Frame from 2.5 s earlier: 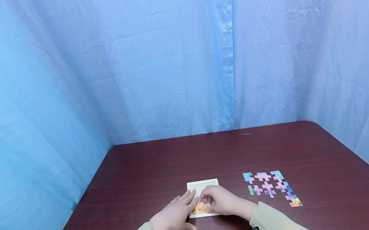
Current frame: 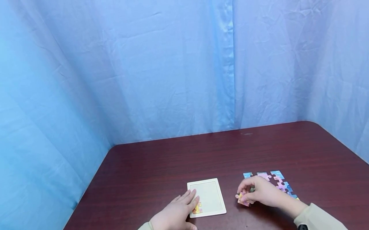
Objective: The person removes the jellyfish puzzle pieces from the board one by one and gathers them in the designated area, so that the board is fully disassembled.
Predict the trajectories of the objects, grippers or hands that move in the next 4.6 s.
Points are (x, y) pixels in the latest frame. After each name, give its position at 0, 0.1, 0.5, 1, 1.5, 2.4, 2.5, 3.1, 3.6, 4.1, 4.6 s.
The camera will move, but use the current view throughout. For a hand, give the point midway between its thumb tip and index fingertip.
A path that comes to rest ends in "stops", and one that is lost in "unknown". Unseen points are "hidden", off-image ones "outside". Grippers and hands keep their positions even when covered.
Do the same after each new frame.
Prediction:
pink and orange edge puzzle piece: hidden (247, 199) (263, 196) (276, 205) (276, 203) (276, 203) (276, 203) (276, 204) (276, 204) hidden hidden

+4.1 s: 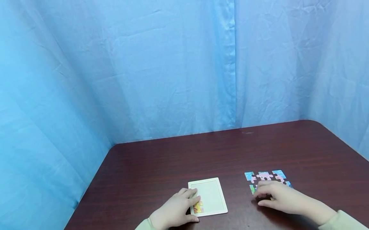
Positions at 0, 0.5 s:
right hand: (256, 201) (234, 201)

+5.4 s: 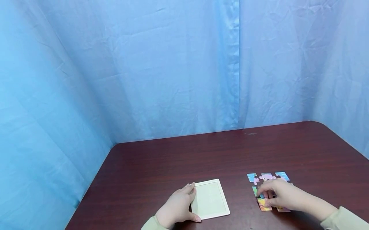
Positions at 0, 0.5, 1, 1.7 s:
left hand: (201, 203) (201, 203) (201, 203) (208, 199)
right hand: (262, 200) (262, 201) (262, 201) (251, 193)

